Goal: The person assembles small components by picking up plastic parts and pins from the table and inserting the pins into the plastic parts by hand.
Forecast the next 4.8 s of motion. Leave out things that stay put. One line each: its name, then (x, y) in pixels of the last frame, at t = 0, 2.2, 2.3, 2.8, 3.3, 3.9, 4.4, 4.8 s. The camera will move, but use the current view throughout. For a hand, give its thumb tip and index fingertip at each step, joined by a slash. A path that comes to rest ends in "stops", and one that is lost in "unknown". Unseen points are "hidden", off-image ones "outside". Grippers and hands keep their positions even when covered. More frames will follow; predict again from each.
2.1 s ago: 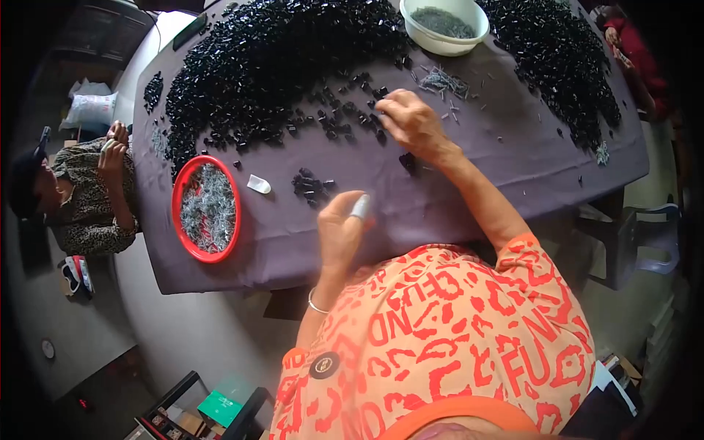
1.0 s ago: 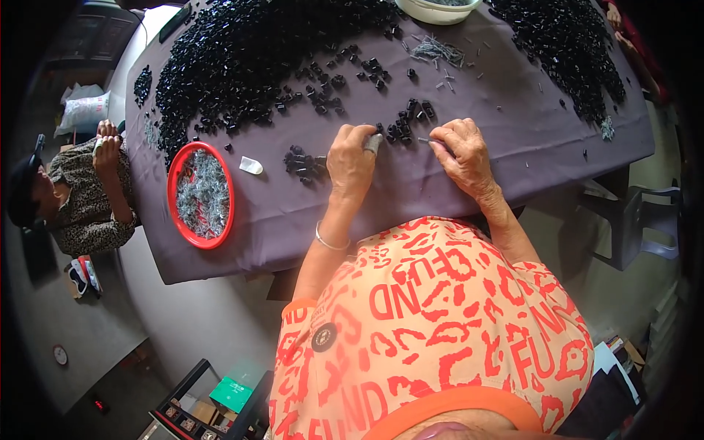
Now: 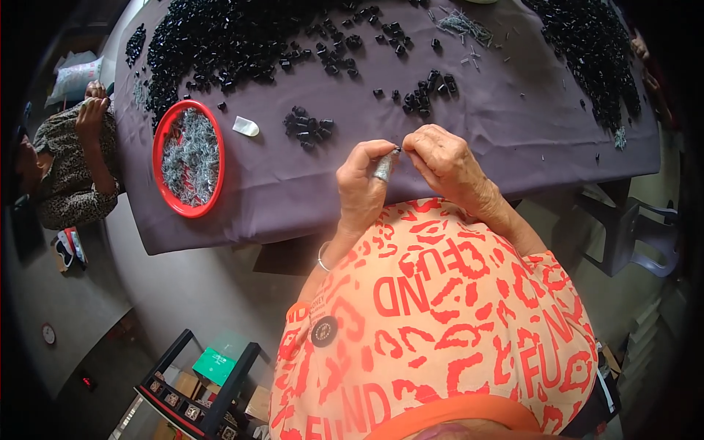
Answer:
small black plastic part: (396, 150) hidden hidden (387, 147) (391, 150) (396, 160) (397, 161) (402, 164)
small black plastic part: hidden hidden hidden (413, 121) (423, 141) (411, 156) stops
right hand: (414, 151)/(411, 146) (401, 107)/(405, 97) (397, 107)/(403, 96) (413, 130)/(410, 110) (424, 146)/(421, 137) (418, 164)/(413, 153) stops

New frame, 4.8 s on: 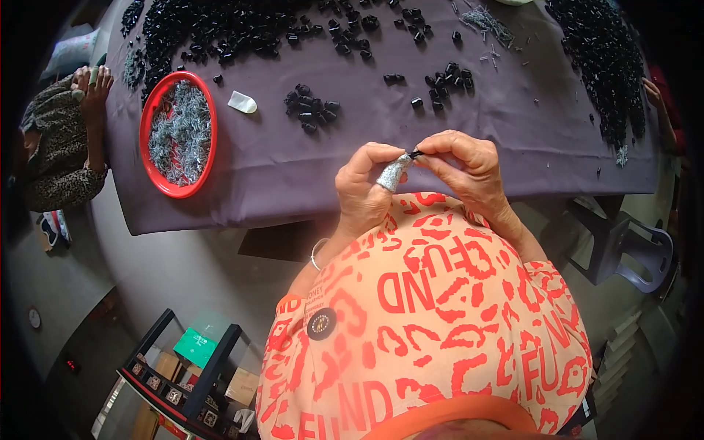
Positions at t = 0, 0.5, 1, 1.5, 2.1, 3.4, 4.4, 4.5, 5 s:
small black plastic part: (417, 103) (417, 103) (417, 103) (417, 103) (417, 103) (428, 121) (428, 143) stops
small black plastic part: (388, 79) (388, 79) (388, 79) (388, 79) (388, 79) (388, 79) (392, 105) (390, 111) (402, 127)
left hand: (406, 165)/(402, 155) (406, 150)/(407, 140) (407, 141)/(407, 140) (408, 147)/(407, 141) (396, 150)/(395, 140) (382, 140)/(381, 126) (375, 111)/(385, 103) (374, 118)/(385, 107) (387, 137)/(392, 119)
right hand: (425, 159)/(421, 150) (424, 146)/(418, 128) (421, 147)/(411, 126) (412, 159)/(406, 125) (376, 169)/(365, 130) (429, 126)/(429, 117) (483, 59)/(485, 54) (485, 61)/(486, 58) (443, 123)/(443, 118)

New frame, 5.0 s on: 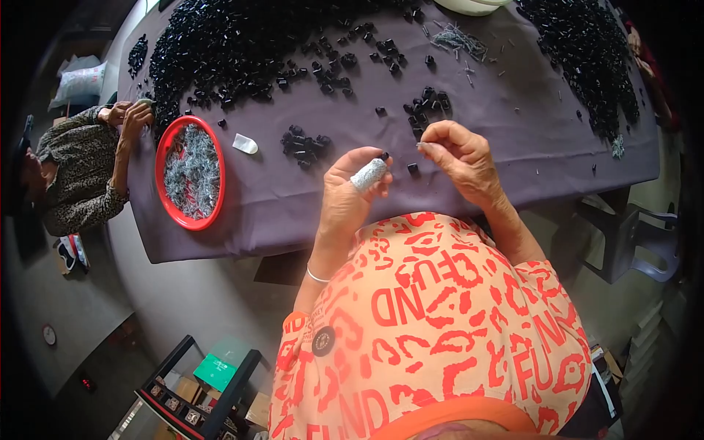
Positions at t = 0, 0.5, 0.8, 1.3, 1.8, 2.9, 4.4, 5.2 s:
small black plastic part: (412, 168) (412, 168) (412, 168) (412, 168) (413, 164) (414, 172) (395, 176) (396, 163)
small black plastic part: (384, 156) (389, 163) (389, 168) (383, 168) (377, 172) (384, 178) (387, 178) hidden
thin metal pin: (419, 145) (397, 166) (396, 170) (393, 169) (386, 171) (394, 177) hidden hidden
left hand: (374, 167)/(377, 149) (385, 172)/(382, 156) (387, 179)/(382, 164) (381, 176)/(377, 163) (365, 178)/(370, 165) (380, 185)/(373, 170) (387, 189)/(384, 176) (370, 167)/(367, 153)
right hand: (425, 147)/(424, 142) (408, 164)/(408, 160) (407, 170)/(405, 165) (421, 161)/(417, 152) (421, 169)/(417, 158) (419, 178)/(417, 167) (404, 182)/(401, 176) (403, 164)/(398, 152)

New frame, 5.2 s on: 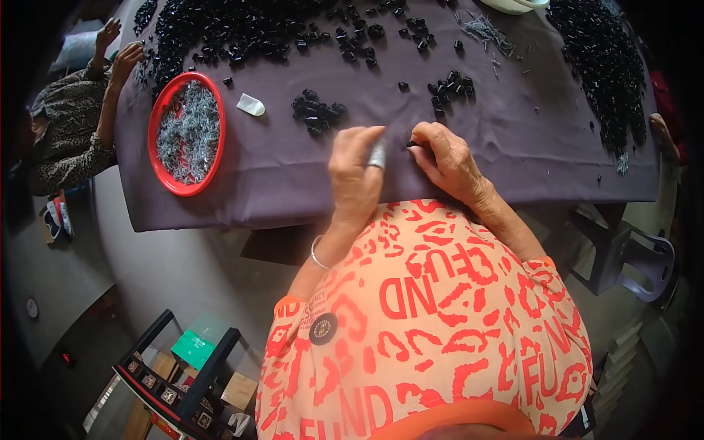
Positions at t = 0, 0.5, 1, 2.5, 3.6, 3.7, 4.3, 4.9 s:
small black plastic part: (403, 87) (403, 87) (403, 87) (403, 87) (418, 145) (418, 147) (417, 165) (408, 142)
left hand: (382, 145)/(382, 129) (413, 146)/(406, 146) (402, 163)/(409, 148) (333, 110)/(326, 96) (409, 153)/(411, 143) (408, 155)/(410, 145) (408, 172)/(414, 163) (402, 150)/(403, 142)
right hand: (417, 146)/(415, 132) (421, 156)/(420, 138) (381, 171)/(373, 129) (489, 80)/(494, 77) (430, 147)/(432, 141) (430, 148)/(431, 143) (424, 166)/(427, 165) (443, 87)/(445, 81)

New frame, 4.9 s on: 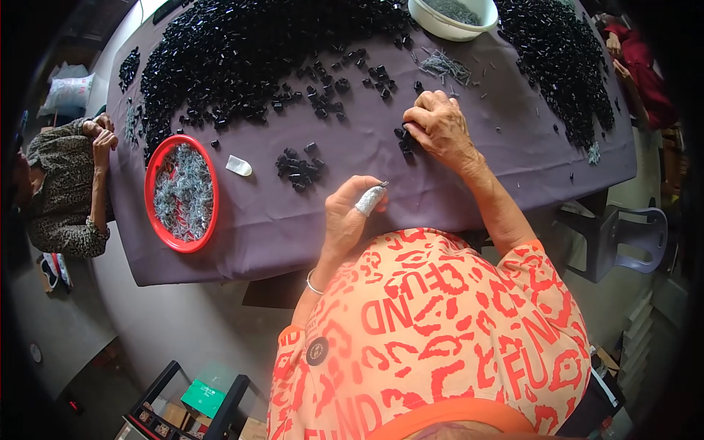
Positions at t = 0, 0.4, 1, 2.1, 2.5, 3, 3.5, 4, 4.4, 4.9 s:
thin metal pin: (387, 183) (393, 183) (382, 178) (383, 177) (385, 177) (392, 188) (394, 194) stops
small black plastic part: hidden hidden hidden hidden (404, 164) (399, 185) (401, 191) (407, 188) (404, 188) (411, 182)
small black plastic part: hidden (413, 121) (411, 155) hidden hidden (431, 156) stops
left hand: (379, 192)/(379, 184) (384, 193)/(383, 185) (375, 189)/(375, 182) (375, 189)/(376, 181) (375, 188)/(375, 179) (384, 200)/(383, 193) (385, 207)/(383, 199) stops
right hand: (410, 126)/(410, 120) (416, 126)/(415, 119) (417, 159)/(411, 149) (404, 145)/(404, 136) (405, 170)/(403, 161) (408, 191)/(404, 181) (409, 194)/(404, 184) (416, 184)/(405, 175) (409, 189)/(401, 178) (416, 184)/(412, 174)

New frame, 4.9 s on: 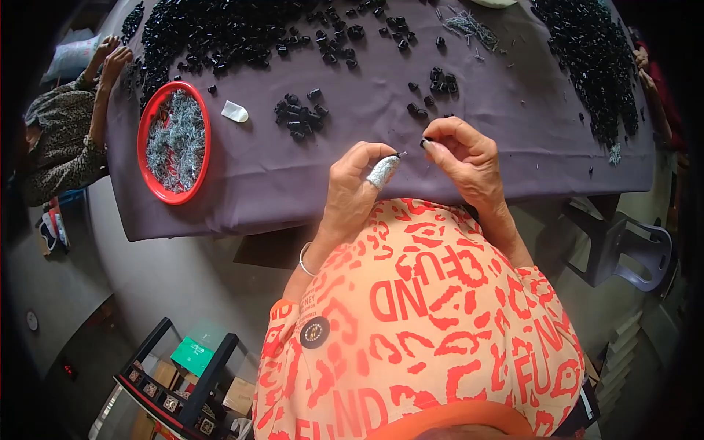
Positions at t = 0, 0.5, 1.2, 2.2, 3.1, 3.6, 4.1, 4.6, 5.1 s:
small black plastic part: (424, 142) (409, 154) (408, 153) hidden hidden hidden hidden hidden hidden
small black plastic part: (449, 117) (449, 117) (449, 117) (449, 117) (449, 117) (449, 117) (443, 113) (425, 128) hidden
left hand: (391, 166)/(389, 158) (392, 167)/(391, 156) (394, 165)/(396, 156) (395, 145)/(400, 138) (386, 152)/(392, 150) (378, 157)/(375, 142) (333, 132)/(337, 120) (407, 128)/(421, 136) (407, 147)/(413, 152)
right hand: (429, 145)/(426, 134) (416, 162)/(412, 151) (415, 160)/(411, 149) (412, 147)/(404, 130) (377, 165)/(367, 132) (352, 173)/(341, 133) (449, 119)/(448, 108) (430, 134)/(429, 124) (426, 155)/(423, 147)

